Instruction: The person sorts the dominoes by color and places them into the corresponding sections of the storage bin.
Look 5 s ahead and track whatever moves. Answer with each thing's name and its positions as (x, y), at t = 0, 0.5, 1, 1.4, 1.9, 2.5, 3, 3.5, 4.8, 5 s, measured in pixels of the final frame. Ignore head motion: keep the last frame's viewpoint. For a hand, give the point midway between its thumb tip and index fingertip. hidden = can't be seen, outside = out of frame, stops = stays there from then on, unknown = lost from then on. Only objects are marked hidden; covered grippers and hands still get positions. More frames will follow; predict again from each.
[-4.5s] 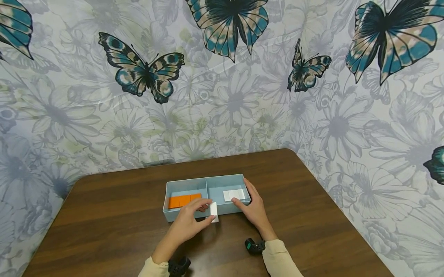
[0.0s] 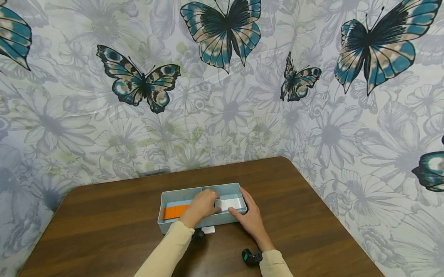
white domino: (208, 230) (208, 230) (208, 230) (208, 230) (208, 230) (210, 229) (213, 236) (212, 236) (215, 228) (215, 224)
left hand: (219, 207) (222, 200) (220, 206) (220, 216) (215, 230) (212, 235) (213, 243) (211, 239) (217, 231) (217, 227)

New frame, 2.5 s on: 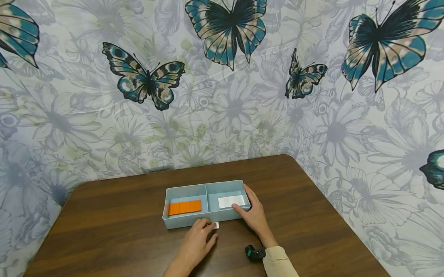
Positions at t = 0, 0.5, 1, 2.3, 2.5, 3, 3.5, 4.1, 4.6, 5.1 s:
white domino: (214, 225) (217, 232) (216, 232) (219, 225) (219, 221) (220, 211) (219, 202) (221, 199) (221, 201) (219, 203)
left hand: (216, 232) (217, 239) (215, 235) (221, 227) (221, 224) (220, 214) (220, 205) (221, 203) (220, 205) (216, 208)

